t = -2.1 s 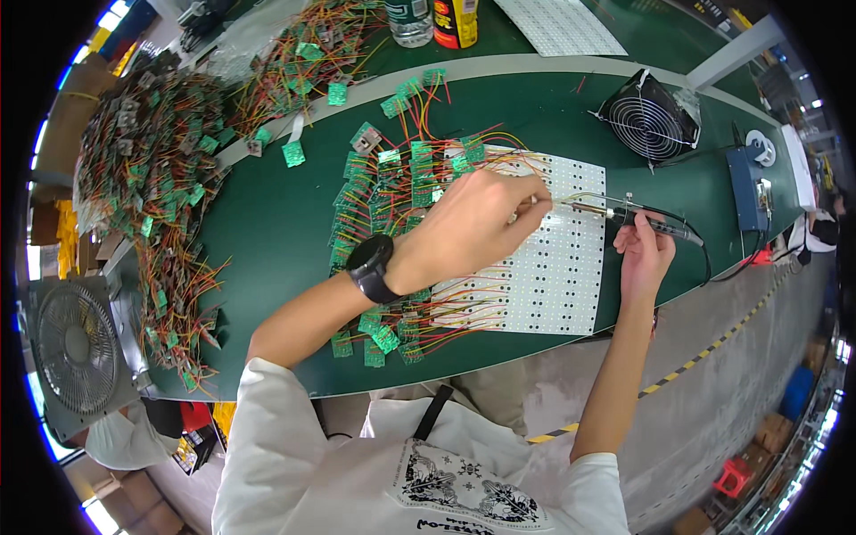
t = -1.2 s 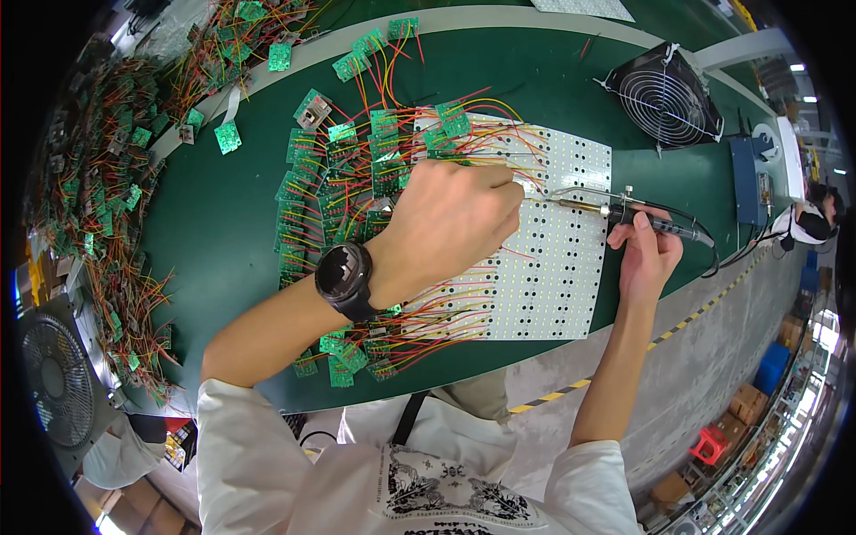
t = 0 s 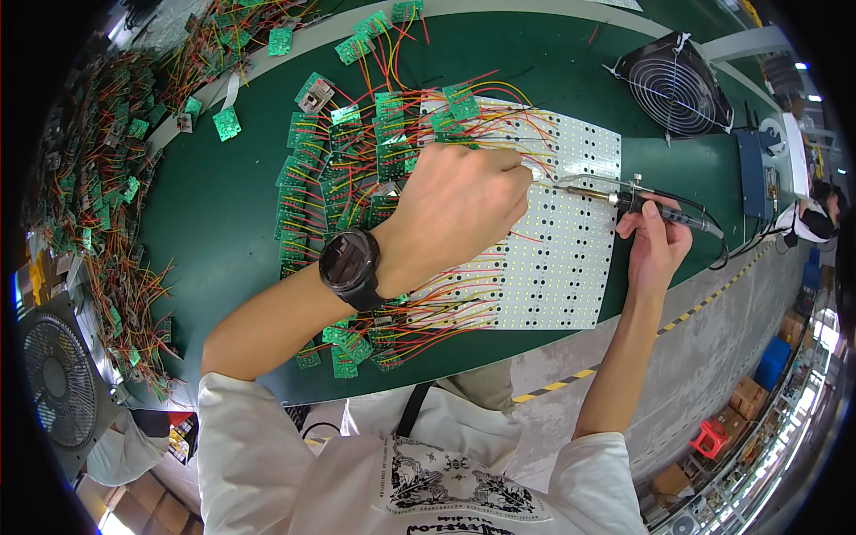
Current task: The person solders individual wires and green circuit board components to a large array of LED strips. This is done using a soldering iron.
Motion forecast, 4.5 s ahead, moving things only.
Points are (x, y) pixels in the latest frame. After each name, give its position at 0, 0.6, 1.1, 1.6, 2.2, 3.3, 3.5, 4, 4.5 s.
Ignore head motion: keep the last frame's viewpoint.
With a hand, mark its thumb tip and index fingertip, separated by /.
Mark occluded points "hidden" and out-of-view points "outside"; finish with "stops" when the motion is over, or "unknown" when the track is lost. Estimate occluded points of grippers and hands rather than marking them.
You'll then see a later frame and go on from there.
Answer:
soldering iron with solder feeder: (647, 206) (651, 206) (657, 203) (668, 210) (647, 217) (646, 218) (649, 217) (641, 199) (641, 195)
green circuit board with wires: (163, 328) (163, 328) (163, 328) (163, 328) (163, 328) (163, 328) (163, 328) (163, 328) (177, 342)
left hand: (509, 189)/(505, 188) (516, 190)/(510, 184) (538, 229)/(530, 220) (535, 211)/(536, 204) (518, 202)/(519, 197) (517, 204)/(516, 196) (517, 205)/(516, 197) (540, 205)/(550, 179) (194, 302)/(188, 309)
right hand: (650, 204)/(645, 190) (656, 204)/(649, 191) (659, 200)/(654, 187) (674, 211)/(669, 197) (652, 216)/(648, 202) (651, 216)/(645, 203) (655, 215)/(648, 200) (649, 202)/(645, 190) (651, 197)/(646, 183)

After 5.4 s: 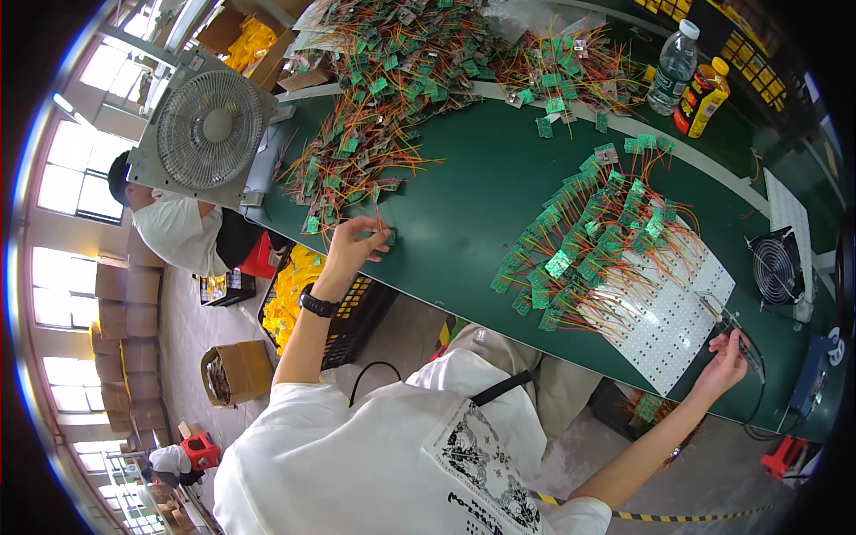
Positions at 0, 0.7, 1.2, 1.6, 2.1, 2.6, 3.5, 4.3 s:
green circuit board with wires: (385, 237) (548, 229) hidden hidden hidden hidden hidden hidden
left hand: (386, 232)/(386, 228) (543, 213)/(556, 206) (667, 290)/(667, 285) (660, 290)/(661, 285) (655, 289)/(661, 284) (657, 289)/(660, 284) (658, 288)/(661, 283) (661, 296)/(668, 293)

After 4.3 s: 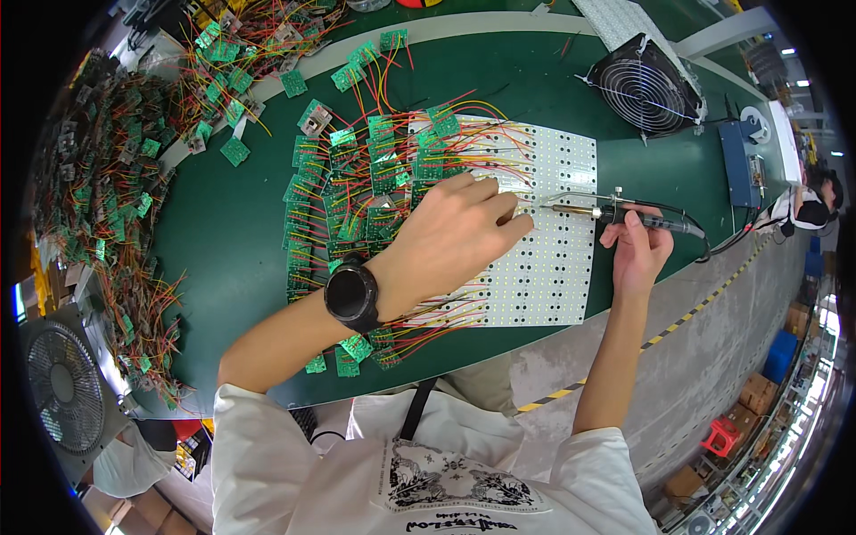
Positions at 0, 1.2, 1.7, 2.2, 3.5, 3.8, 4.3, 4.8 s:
soldering iron with solder feeder: (629, 215) (624, 221) (630, 219) (624, 205) (621, 194) (618, 192) (621, 192) (625, 189)
green circuit board with wires: hidden hidden hidden hidden (168, 343) (165, 330) (206, 364) (227, 376)
left hand: (500, 235)/(507, 226) (494, 232)/(502, 219) (494, 230)/(499, 218) (496, 224)/(492, 214) (165, 326)/(170, 332) (165, 310)/(163, 323) (219, 359)/(190, 346) (207, 361)/(212, 353)
right hand: (631, 214)/(627, 201) (627, 219)/(625, 205) (635, 218)/(631, 204) (630, 206)/(625, 197) (630, 198)/(623, 187) stops

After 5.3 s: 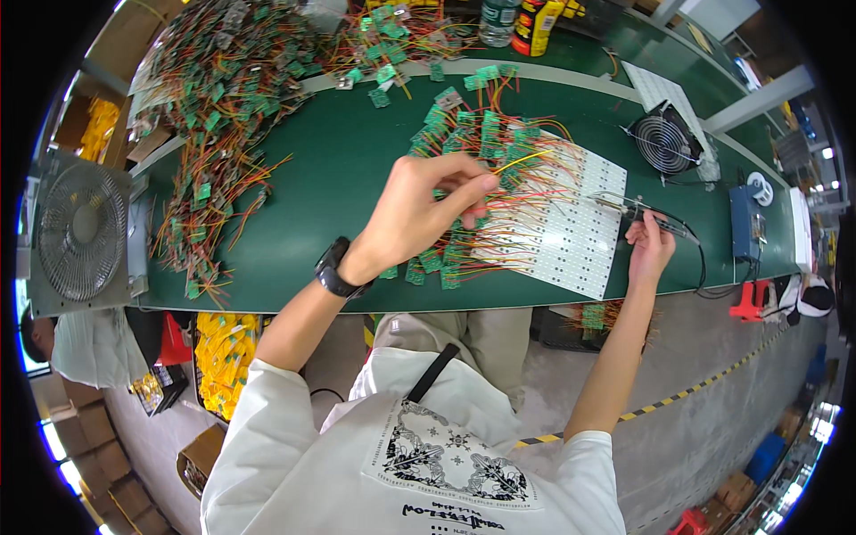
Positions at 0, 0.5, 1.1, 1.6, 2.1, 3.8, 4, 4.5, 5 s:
soldering iron with solder feeder: (645, 214) (642, 217) (652, 231) (642, 236) stops
left hand: (483, 183)/(485, 187) (574, 195)/(572, 189) (542, 207)/(549, 200) (543, 208)/(551, 198) (542, 207)/(550, 199) (542, 216)/(546, 207) (538, 216)/(548, 208) (544, 212)/(554, 204) (546, 212)/(559, 203)
right hand: (649, 213)/(645, 208) (645, 214)/(642, 210) (653, 228)/(655, 222) (644, 234)/(643, 226) stops

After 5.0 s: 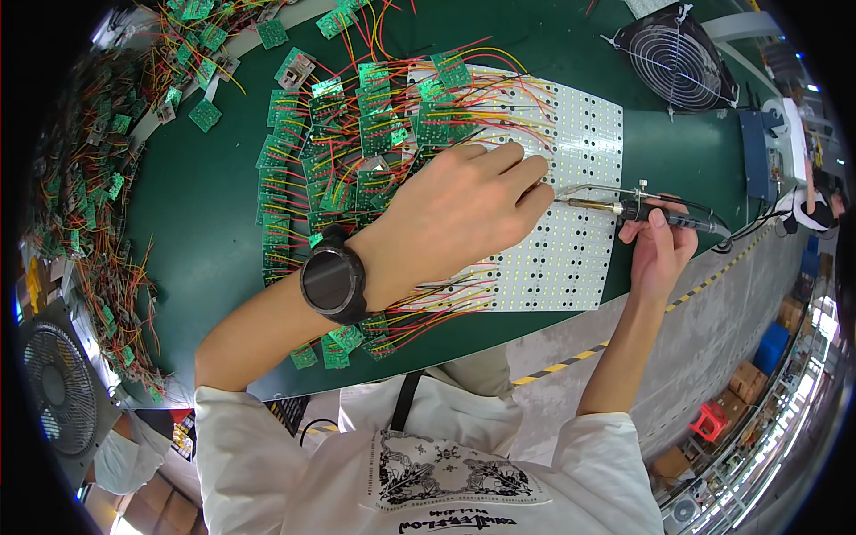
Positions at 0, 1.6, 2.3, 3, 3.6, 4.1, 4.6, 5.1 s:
soldering iron with solder feeder: (651, 213) (652, 212) (660, 198) (655, 177) (652, 174) (654, 174) (655, 182) (660, 198)
green circuit board with wires: hidden hidden (156, 288) (156, 288) (161, 284) (185, 342) (246, 315) hidden
left hand: (506, 208)/(525, 190) (506, 207)/(524, 189) (512, 202)/(526, 188) (229, 324)/(217, 316) (156, 287)/(159, 288) (170, 333)/(171, 325) (223, 291)/(227, 270) (532, 226)/(527, 215)
right hand: (655, 212)/(652, 196) (655, 211)/(652, 193) (664, 197)/(659, 182) (670, 184)/(662, 169) (664, 180)/(657, 165) (667, 182)/(658, 166) (666, 185)/(658, 174) (667, 195)/(660, 182)

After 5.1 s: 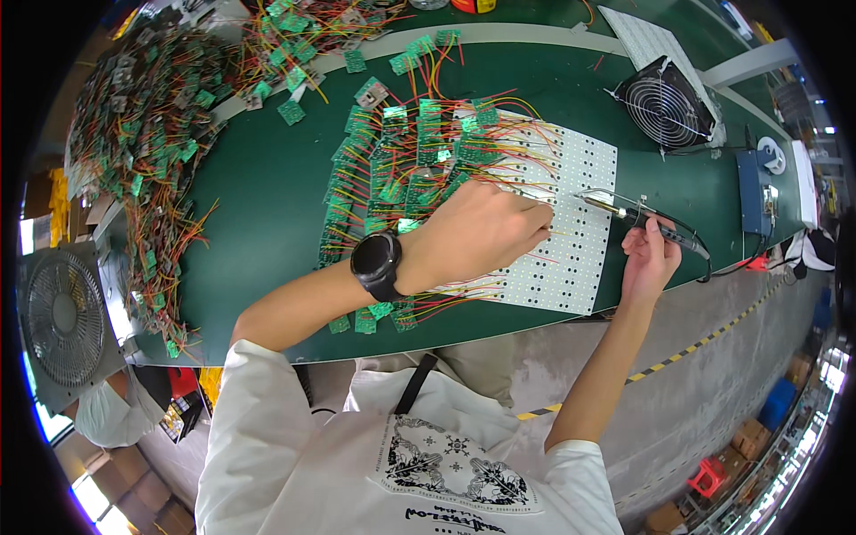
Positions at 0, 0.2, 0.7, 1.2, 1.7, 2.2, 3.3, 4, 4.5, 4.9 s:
soldering iron with solder feeder: (647, 223) (646, 223) (646, 238) (635, 243) (634, 243) (641, 240) (637, 241) stops
left hand: (535, 232)/(532, 224) (523, 233)/(521, 227) (518, 232)/(519, 223) (514, 235)/(522, 220) (513, 236)/(522, 220) (527, 238)/(528, 220) (517, 234)/(524, 225) stops
right hand: (653, 220)/(648, 210) (651, 222)/(647, 212) (647, 237)/(650, 223) (640, 242)/(639, 227) stops

